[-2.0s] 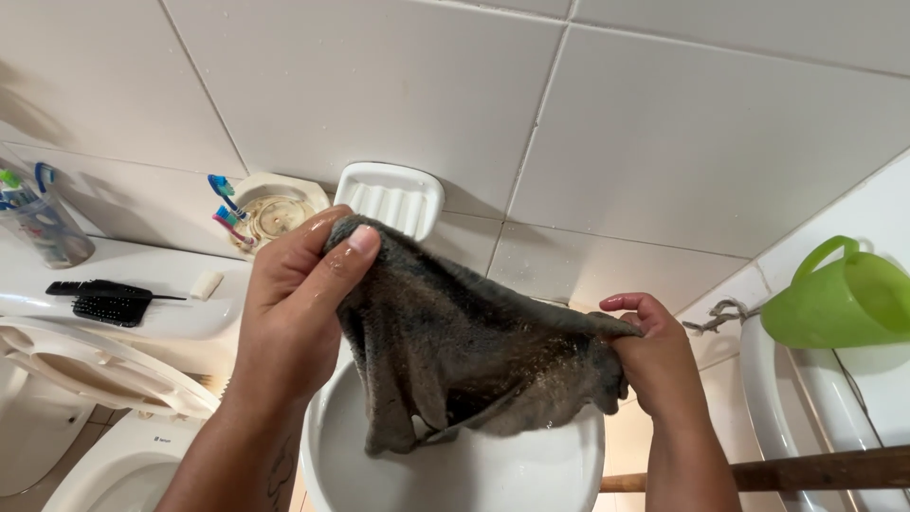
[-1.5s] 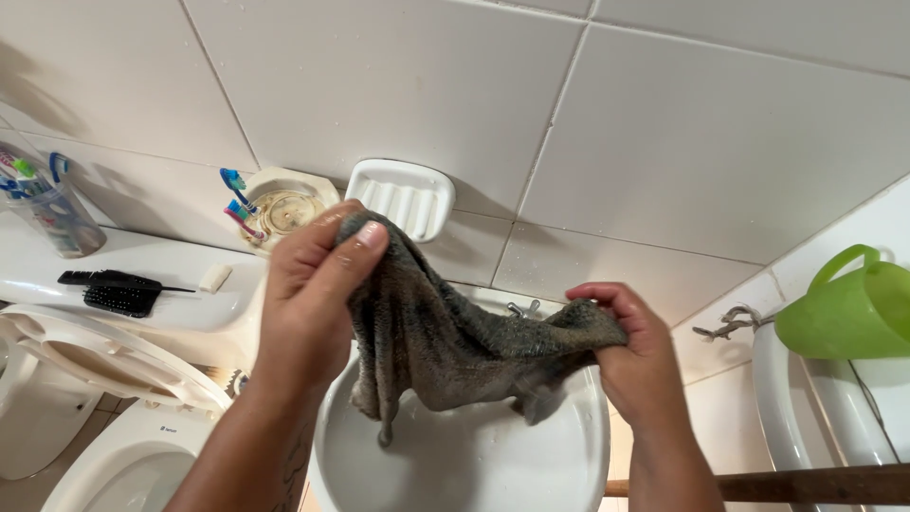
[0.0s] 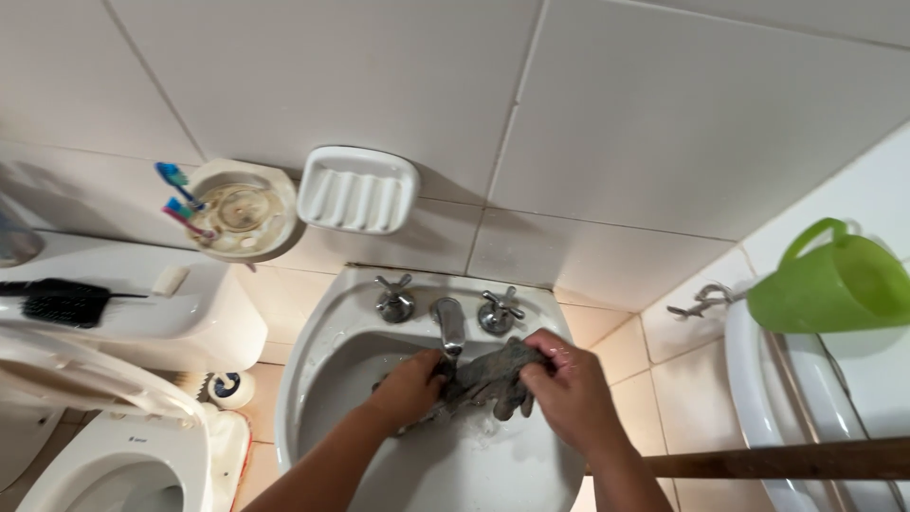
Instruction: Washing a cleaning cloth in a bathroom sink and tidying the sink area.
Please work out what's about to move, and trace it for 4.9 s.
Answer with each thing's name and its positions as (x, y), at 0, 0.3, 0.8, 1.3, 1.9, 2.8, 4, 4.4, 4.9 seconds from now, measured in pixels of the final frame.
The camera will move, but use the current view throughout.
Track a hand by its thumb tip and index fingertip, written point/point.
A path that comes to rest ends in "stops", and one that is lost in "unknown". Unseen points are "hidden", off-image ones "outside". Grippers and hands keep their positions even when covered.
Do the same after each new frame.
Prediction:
grey cleaning cloth: (476, 378) (521, 378) (440, 398) (426, 399) (491, 393) (437, 378) (463, 390) (486, 376) (456, 394)
left hand: (441, 378)/(442, 373) (474, 354)/(465, 365) (410, 303)/(418, 326) (401, 314)/(407, 315) (445, 372)/(446, 385) (394, 279)/(393, 303) (467, 439)/(453, 367) (453, 392)/(449, 358) (447, 413)/(462, 383)
right hand: (527, 369)/(515, 371) (592, 363)/(584, 360) (468, 371)/(466, 376) (452, 359)/(445, 360) (550, 320)/(536, 317) (552, 354)/(521, 341) (507, 386)/(503, 355) (518, 383)/(544, 359) (460, 349)/(443, 377)

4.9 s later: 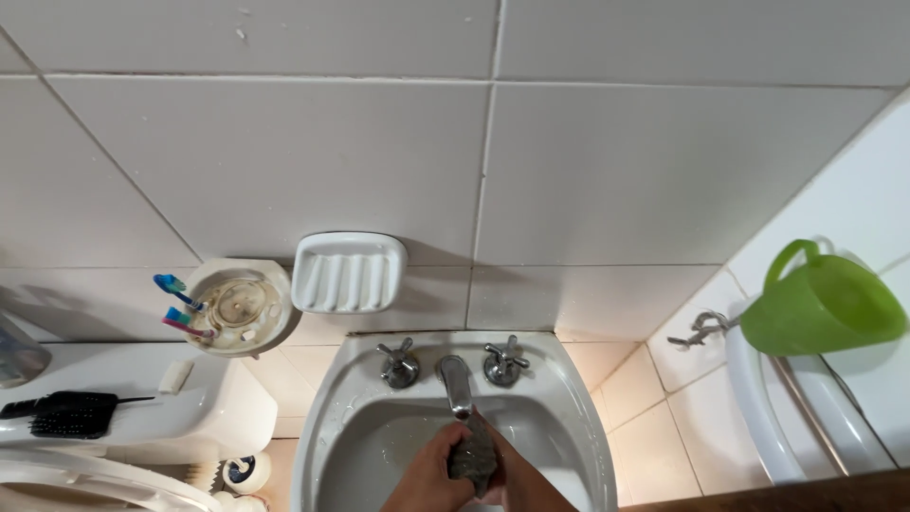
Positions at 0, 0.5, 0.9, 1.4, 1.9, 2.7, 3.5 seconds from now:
grey cleaning cloth: (472, 459) (445, 454) (461, 452) (446, 471) (439, 463) (434, 450) (427, 458)
left hand: (465, 483)/(476, 447) (408, 443)/(426, 428) (441, 411)/(464, 429) (496, 449)/(473, 450) (448, 418)/(441, 436) (404, 427)/(422, 428) (399, 420)/(401, 420)
right hand: (471, 409)/(457, 441) (476, 420)/(467, 435) (476, 422)/(479, 428) (443, 508)/(456, 491) (446, 507)/(450, 508) (464, 398)/(426, 415) (463, 415)/(425, 424)

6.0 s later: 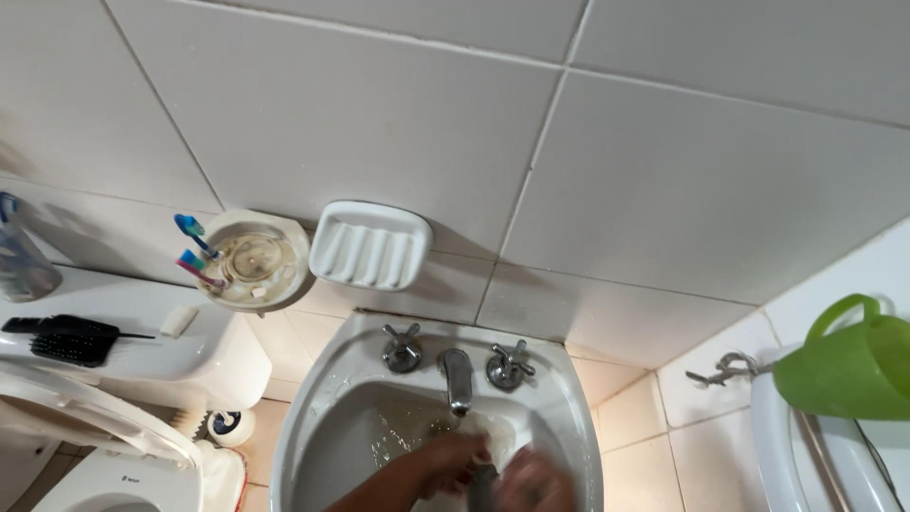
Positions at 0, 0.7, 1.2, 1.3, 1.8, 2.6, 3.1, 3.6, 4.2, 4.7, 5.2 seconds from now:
grey cleaning cloth: (482, 486) (572, 411) (550, 439) stops
left hand: (488, 439)/(485, 461) (480, 405)/(473, 431) (469, 430)/(475, 441) (465, 428)/(474, 439) (380, 425)/(384, 422) (385, 443)/(395, 442) (433, 433)/(438, 441) (468, 434)/(475, 451) (422, 437)/(430, 425) (438, 444)/(447, 439) (403, 448)/(416, 441)
right hand: (513, 461)/(540, 417) (643, 407)/(627, 410) (597, 407)/(590, 406) (511, 420)/(507, 421) (432, 373)/(418, 378) (479, 400)/(461, 393) (476, 415)/(458, 411) outside (461, 409)/(453, 404) unknown

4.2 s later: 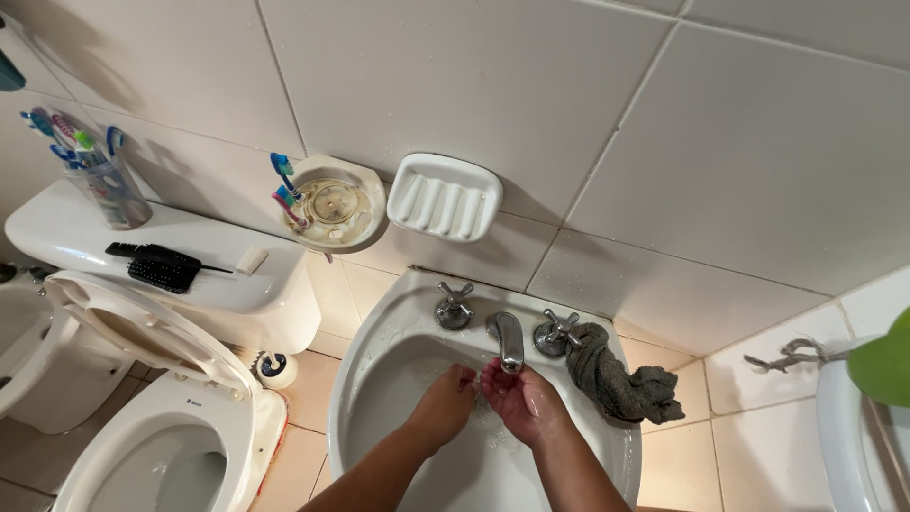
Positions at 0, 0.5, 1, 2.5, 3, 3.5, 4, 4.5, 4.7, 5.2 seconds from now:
left hand: (468, 385)/(474, 377) (482, 393)/(490, 392) (448, 394)/(459, 390) (489, 393)/(488, 394) (507, 392)/(505, 389) (479, 369)/(475, 351) (309, 286)/(308, 275) (264, 270)/(268, 262) (273, 276)/(269, 262) (271, 273)/(270, 263)

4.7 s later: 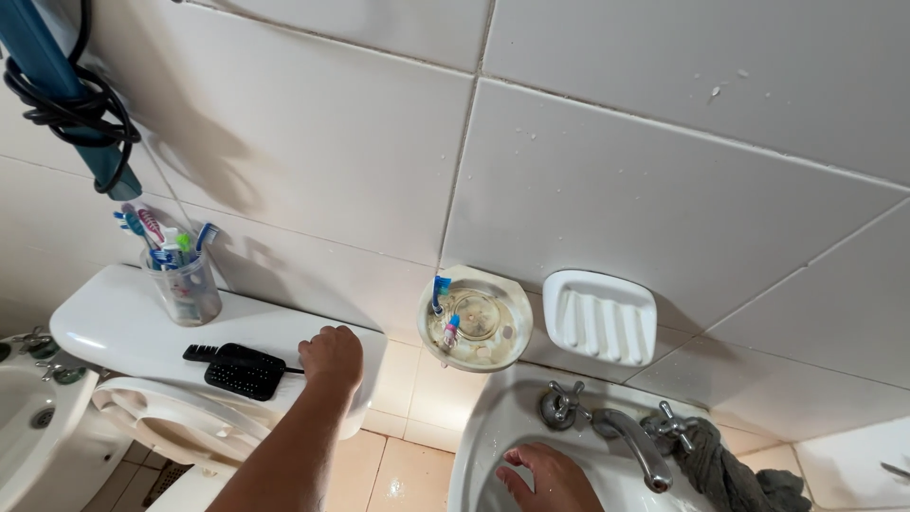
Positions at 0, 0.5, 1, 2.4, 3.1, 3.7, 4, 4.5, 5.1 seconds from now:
small white soap bar: hidden hidden (355, 300) (624, 321) stops
black tail comb: (213, 354) (213, 354) (213, 354) (213, 354) (213, 354) (213, 354) (209, 337) (287, 266) (185, 219)
black paddle hairbrush: (245, 373) (245, 373) (245, 373) (245, 373) (245, 373) (257, 367) (258, 365) (265, 363) (285, 376)
left hand: (345, 361)/(337, 345) (339, 357)/(334, 344) (362, 320)/(360, 301) (604, 324)/(597, 321) (305, 297)/(308, 297) (289, 391)/(203, 341) (277, 383)/(209, 336) (290, 384)/(237, 328) (291, 395)/(271, 348)
right hand: (500, 471)/(507, 464) (511, 492)/(518, 480) (513, 487)/(518, 478) (606, 339)/(631, 324) (463, 424)/(463, 400) (297, 381)/(287, 365) (278, 383)/(285, 385) (247, 293)/(243, 302) (164, 245)/(180, 268)

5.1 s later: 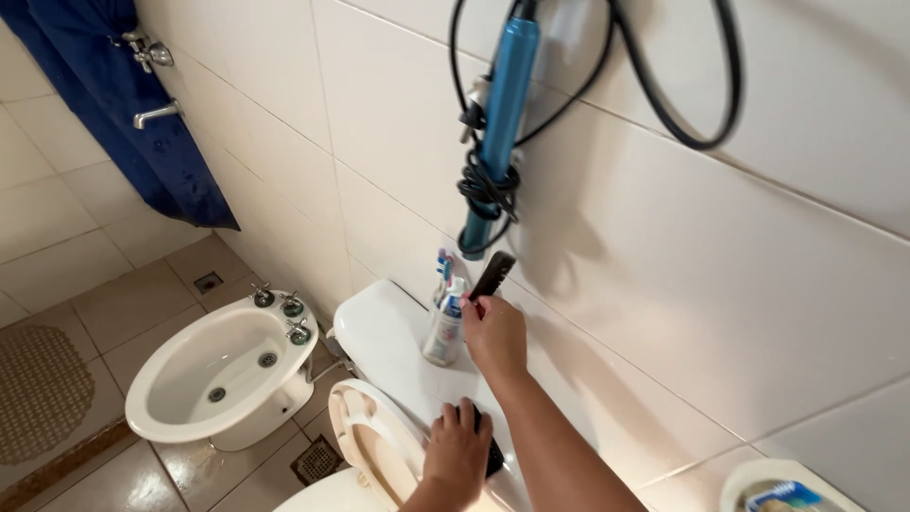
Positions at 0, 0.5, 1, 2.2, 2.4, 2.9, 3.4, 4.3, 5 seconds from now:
black tail comb: (488, 282) (465, 301) (476, 293) (498, 320) (498, 320) (498, 320) (498, 320) hidden hidden
black paddle hairbrush: (485, 448) (485, 437) (487, 428) (835, 511) (815, 498) (818, 505) stops
left hand: (484, 472)/(483, 413) (481, 468)/(475, 410) (487, 460)/(479, 395) (751, 465)/(742, 408) (721, 468)/(723, 426) (748, 486)/(743, 494) outside outside outside
right hand: (465, 299)/(466, 322) (441, 298)/(462, 326) (452, 298)/(486, 289) outside/(871, 504) (884, 506)/(850, 488) outside outside outside outside

